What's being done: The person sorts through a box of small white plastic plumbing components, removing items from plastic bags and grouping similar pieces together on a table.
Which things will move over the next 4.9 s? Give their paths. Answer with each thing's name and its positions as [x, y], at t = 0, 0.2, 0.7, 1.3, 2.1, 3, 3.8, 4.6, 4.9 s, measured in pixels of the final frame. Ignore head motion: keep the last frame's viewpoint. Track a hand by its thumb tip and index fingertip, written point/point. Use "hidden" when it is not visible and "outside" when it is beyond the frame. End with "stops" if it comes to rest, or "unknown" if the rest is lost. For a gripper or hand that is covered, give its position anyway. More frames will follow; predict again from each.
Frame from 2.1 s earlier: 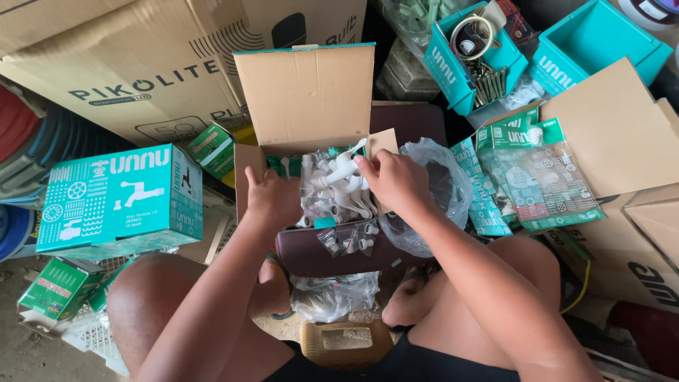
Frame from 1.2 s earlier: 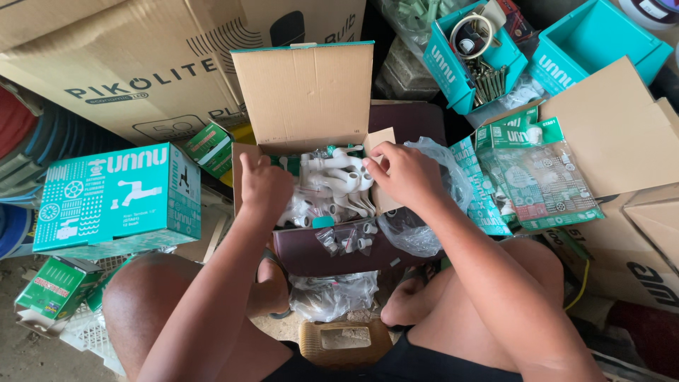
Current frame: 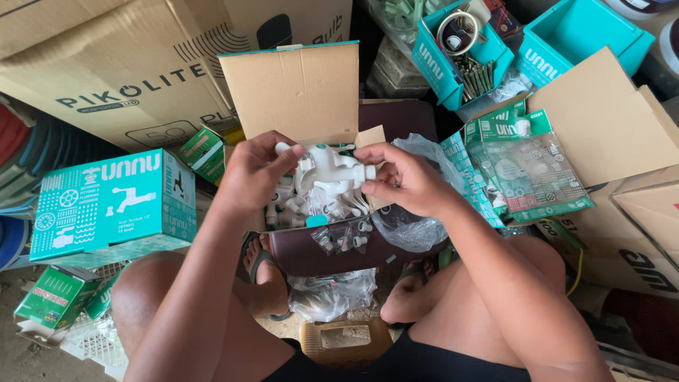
white plastic faucet: [331, 172] [343, 172] [353, 175] [333, 164] [295, 144] [342, 183] [265, 162] [332, 127] [294, 127]
large clear plastic bag: [416, 199] [416, 199] [416, 199] [416, 198] [463, 159] [418, 188] [330, 147] [370, 153] [357, 144]
handful of white nozzle caps: hidden hidden [406, 187] [406, 187] [436, 172] [378, 230] [363, 132] hidden hidden
left hand: [301, 148]/[300, 154] [317, 153]/[297, 116] [360, 188]/[353, 168] [343, 170]/[338, 164] [302, 144]/[315, 144] [351, 183]/[339, 181] [283, 152]/[286, 154] [358, 120]/[363, 124] [312, 120]/[320, 120]
right hand: [366, 182]/[361, 156] [378, 172]/[377, 158] [423, 149]/[412, 147] [440, 177]/[447, 176] [500, 116]/[498, 115] [490, 112]/[450, 104] [389, 131]/[416, 87] [337, 177]/[334, 180] [336, 174]/[330, 181]

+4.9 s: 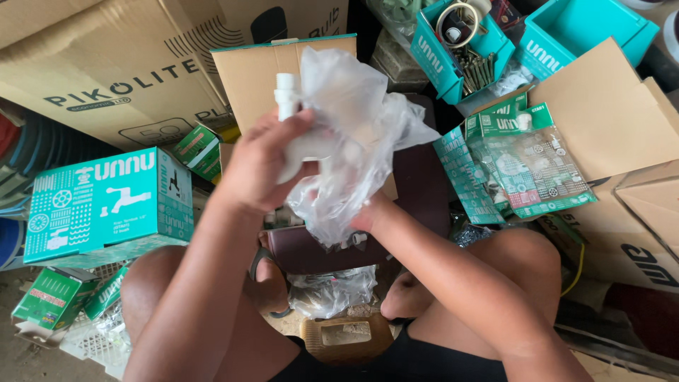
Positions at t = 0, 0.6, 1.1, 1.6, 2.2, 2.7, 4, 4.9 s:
white plastic faucet: [290, 127] [144, 154] [71, 115] [190, 143] [298, 169] [320, 187] [347, 198] [347, 143]
large clear plastic bag: [355, 143] [244, 135] [205, 124] [62, 160] [55, 183] stops
handful of white nozzle caps: hidden [407, 188] [415, 173] [412, 160] hidden hidden hidden hidden
white nozzle cap: hidden hidden hidden hidden hidden [401, 179] [386, 168] [382, 158]
left hand: [308, 119]/[317, 119] [129, 137]/[166, 109] [95, 111]/[101, 115] [48, 114]/[65, 118] [309, 156]/[316, 165] [321, 162]/[332, 176] [342, 169]/[354, 178] [351, 165]/[332, 160]
right hand: [335, 173]/[328, 180] [393, 178]/[368, 162] [398, 151]/[388, 151] [402, 159]/[403, 157] [381, 194]/[385, 172] [399, 182]/[398, 169] [392, 174]/[384, 153] [379, 168]/[392, 150]

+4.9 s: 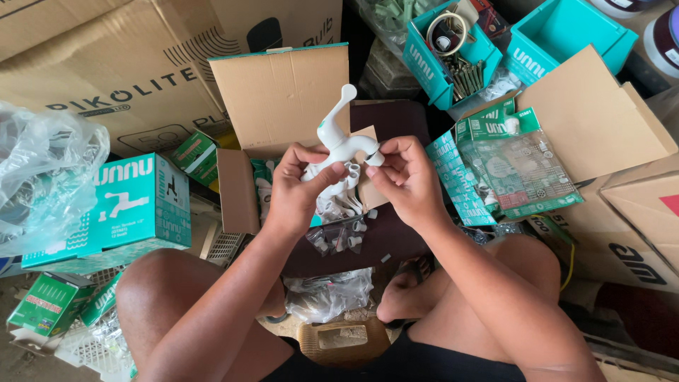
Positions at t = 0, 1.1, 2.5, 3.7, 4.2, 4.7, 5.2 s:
white plastic faucet: [339, 144] [365, 168] [417, 120] [392, 177] [400, 184] stops
white nozzle cap: [375, 159] [386, 169] [445, 116] [424, 177] stops
small clear packet with white fitting: hidden hidden hidden [309, 206] [349, 225] [380, 196] [380, 223]
white nozzle cap: hidden hidden hidden hidden hidden [416, 170] [411, 212]
left hand: [344, 166]/[325, 161] [349, 189]/[354, 172] [329, 165]/[325, 145] [266, 179]/[271, 183] [344, 233]/[343, 231] [373, 205]/[374, 198] [316, 175]/[320, 167]
right hand: [372, 169]/[384, 152] [401, 142]/[370, 167] [437, 124]/[443, 117] [388, 190]/[390, 187] [386, 188]/[390, 184] [412, 167]/[401, 173] [396, 225]/[402, 222]

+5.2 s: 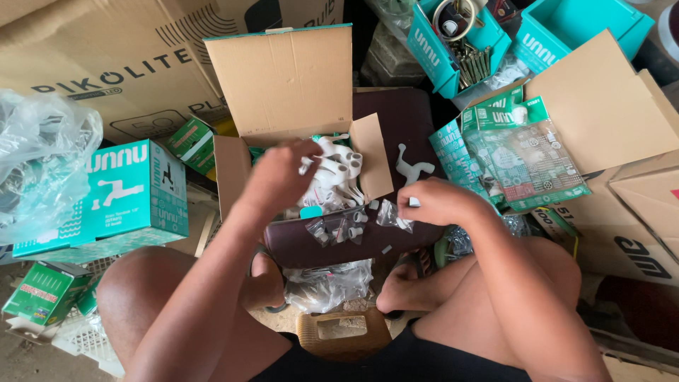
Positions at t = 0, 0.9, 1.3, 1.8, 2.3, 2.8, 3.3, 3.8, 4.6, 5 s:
white plastic faucet: hidden hidden [285, 151] [307, 148] [323, 146] [324, 147] [328, 153] [327, 149] [329, 151] [383, 118]
white nozzle cap: [414, 202] [411, 177] [421, 142] [373, 151] [369, 144] [367, 146] [371, 153] [371, 151] [373, 151] [417, 111]
left hand: [316, 163]/[320, 154] [279, 180]/[276, 177] [284, 151]/[277, 136] [325, 148]/[323, 136] [345, 155]/[338, 134] [351, 152]/[343, 140] [350, 164]/[344, 148] [349, 162]/[343, 144] [349, 162]/[344, 147] [327, 140]/[319, 118]
right hand: [398, 214]/[405, 212] [403, 182]/[409, 178] [416, 148]/[408, 134] [372, 163]/[367, 141] [368, 158]/[372, 136] [367, 154]/[371, 137] [378, 143]/[367, 156] [370, 156]/[366, 140] [368, 158]/[366, 150] [415, 117]/[417, 108]

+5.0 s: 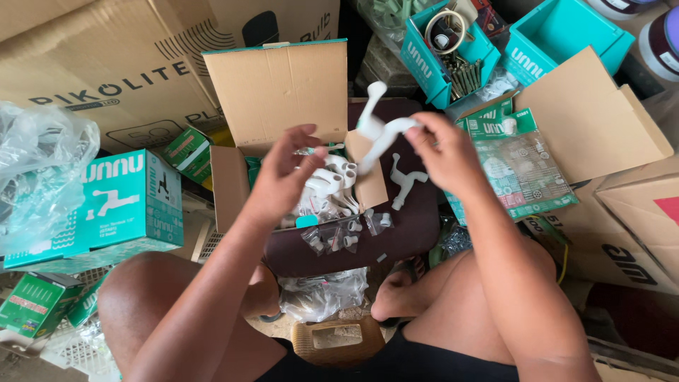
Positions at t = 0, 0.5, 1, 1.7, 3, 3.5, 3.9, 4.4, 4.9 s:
white plastic faucet: [378, 129] [389, 171] [370, 173] [380, 167] [375, 176] stops
white nozzle cap: [412, 124] hidden hidden hidden [400, 162] stops
white plastic faucet: hidden hidden hidden hidden [300, 139] [303, 137] [308, 138] [303, 142] [248, 119]
white nozzle cap: hidden hidden hidden hidden hidden hidden [396, 160] [398, 182] [385, 164]
left hand: [324, 152]/[316, 130] [271, 136]/[272, 131] [271, 173]/[273, 170] [275, 180]/[269, 183] [281, 144]/[307, 167] [305, 149]/[311, 149] [307, 148]/[314, 152] [304, 151]/[306, 154] [252, 128]/[257, 136]
right hand: [410, 129]/[411, 120] [403, 161]/[413, 165] [397, 161]/[408, 153] [393, 168]/[400, 156] [361, 211]/[380, 205] [381, 193]/[387, 189] [390, 172]/[400, 154] [385, 190]/[391, 180] [374, 165]/[380, 162]

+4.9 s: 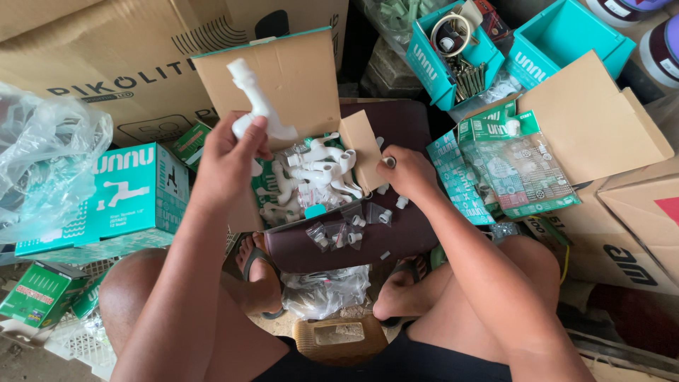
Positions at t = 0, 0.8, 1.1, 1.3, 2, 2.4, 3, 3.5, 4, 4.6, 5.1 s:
open cardboard box of faucets: [289, 143] [263, 144] stops
white plastic faucet: [260, 112] [299, 129] [326, 146] [333, 152] [345, 158] [351, 164] [345, 152] [355, 154] [357, 154] [393, 165] [380, 165]
white nozzle cap: [389, 162] [377, 135] [370, 174] [366, 177] [375, 181] [380, 188] [374, 174] [383, 175] [386, 171] [412, 172] [402, 163]
left hand: [264, 121]/[268, 130] [297, 136]/[300, 150] [321, 149]/[322, 172] [328, 150]/[327, 177] [341, 162]/[338, 165] [347, 169]/[344, 170] [343, 155]/[340, 160] [355, 165]/[348, 154] [356, 165]/[347, 149] [255, 173]/[257, 178] [278, 192]/[276, 184]
right hand: [379, 163]/[385, 161] [376, 141]/[369, 124] [370, 182]/[368, 158] [366, 185]/[364, 166] [375, 169]/[374, 187] [391, 157]/[367, 174] [380, 167]/[370, 179] [381, 168]/[373, 179] [385, 178]/[383, 165] [411, 176]/[414, 169] [397, 176]/[403, 166]

